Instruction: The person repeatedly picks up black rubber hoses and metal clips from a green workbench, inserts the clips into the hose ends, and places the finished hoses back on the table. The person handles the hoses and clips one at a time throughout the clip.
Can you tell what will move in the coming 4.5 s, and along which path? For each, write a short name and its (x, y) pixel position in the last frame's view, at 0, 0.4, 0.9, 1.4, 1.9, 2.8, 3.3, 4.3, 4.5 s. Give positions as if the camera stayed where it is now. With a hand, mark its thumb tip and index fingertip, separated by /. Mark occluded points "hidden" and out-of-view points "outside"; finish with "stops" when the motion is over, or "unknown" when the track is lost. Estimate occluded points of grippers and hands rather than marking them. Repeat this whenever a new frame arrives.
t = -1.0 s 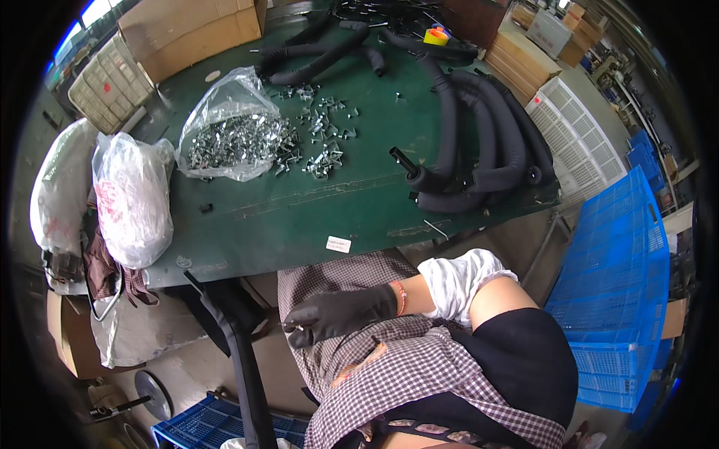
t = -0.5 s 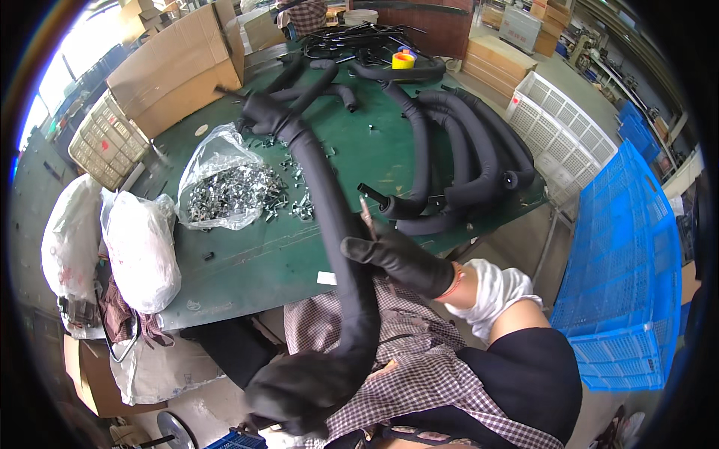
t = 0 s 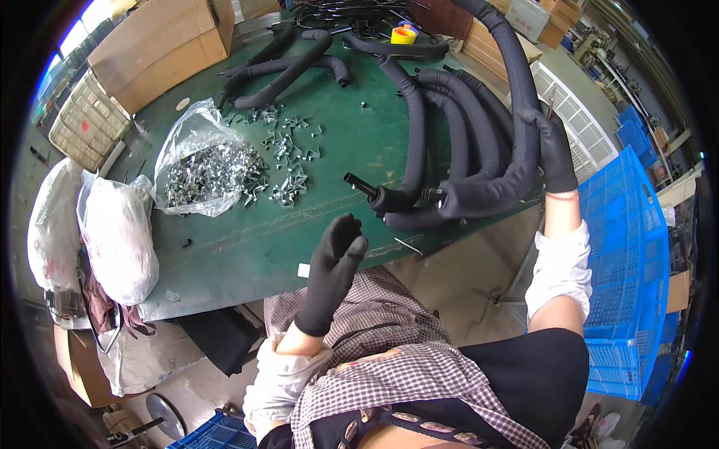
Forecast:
black foam-covered bent hose: (525, 107) (487, 118) (433, 112) stops
black foam-covered bent hose: (416, 132) (411, 122) (328, 107) (345, 252) (364, 332) (415, 140) (434, 128) (343, 130) (343, 130)
black foam-covered bent hose: (290, 74) (290, 74) (290, 74) (290, 74) (290, 74) (290, 74) (290, 74) (285, 57) (250, 73)
thin flat metal tool: (550, 109) (487, 115) (438, 74) (355, 115) (367, 247) (419, 61) (419, 109) hidden hidden
left hand: (360, 239)/(352, 216) (363, 187)/(373, 179) (334, 243)/(330, 231) (201, 361)/(233, 359) (250, 378)/(264, 379) (293, 243)/(317, 234) (372, 201)/(387, 216) (294, 219)/(297, 209) (254, 217)/(221, 193)
right hand: (525, 114)/(518, 109) (480, 125)/(498, 128) (419, 77)/(426, 64) (322, 138)/(351, 119) (334, 276)/(336, 228) (393, 85)/(418, 53) (423, 116)/(434, 99) (271, 90)/(269, 71) (236, 123)/(228, 97)

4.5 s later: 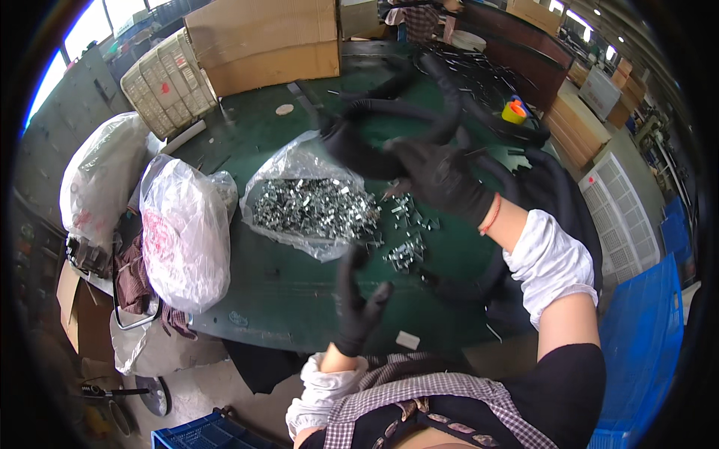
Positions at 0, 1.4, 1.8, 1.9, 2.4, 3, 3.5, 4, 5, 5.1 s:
black foam-covered bent hose: (433, 137) (309, 427) (307, 421) (305, 422) (307, 424) (314, 422) (318, 423) stops
thin flat metal tool: hidden hidden (405, 266) (387, 341) (378, 387) (376, 391) (373, 380) (364, 385) (416, 340) (417, 342)
small metal clip: hidden hidden hidden (366, 363) (355, 407) (366, 404) (366, 399) hidden hidden hidden
left hand: (389, 286)/(354, 247) (341, 443)/(295, 409) (351, 429)/(325, 412) (356, 428)/(335, 413) (363, 413)/(348, 402) (372, 417)/(358, 404) (375, 424)/(367, 416) (387, 431)/(378, 423) stops
right hand: (394, 180)/(393, 147) (433, 211)/(440, 209) (393, 292)/(394, 286) (368, 367)/(364, 361) (360, 416)/(358, 405) (366, 416)/(371, 404) (371, 409)/(367, 395) (378, 417)/(379, 416) (396, 403)/(392, 403) (396, 404)/(394, 403)

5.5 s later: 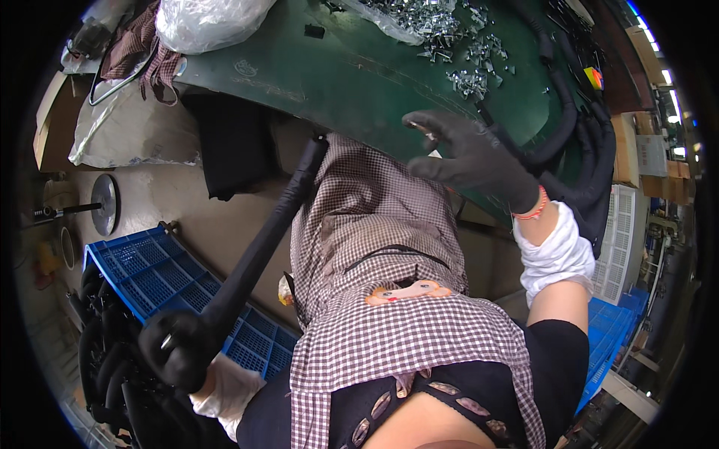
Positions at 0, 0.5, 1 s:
black foam-covered bent hose: (258, 253) (306, 283) (317, 282)
thin flat metal tool: (425, 132) (404, 157) (401, 171)
left hand: (177, 348)/(175, 331) (162, 287)/(155, 264) (210, 269)/(194, 257)
right hand: (410, 173)/(407, 117) (381, 187)/(373, 181) (381, 182)/(374, 182)

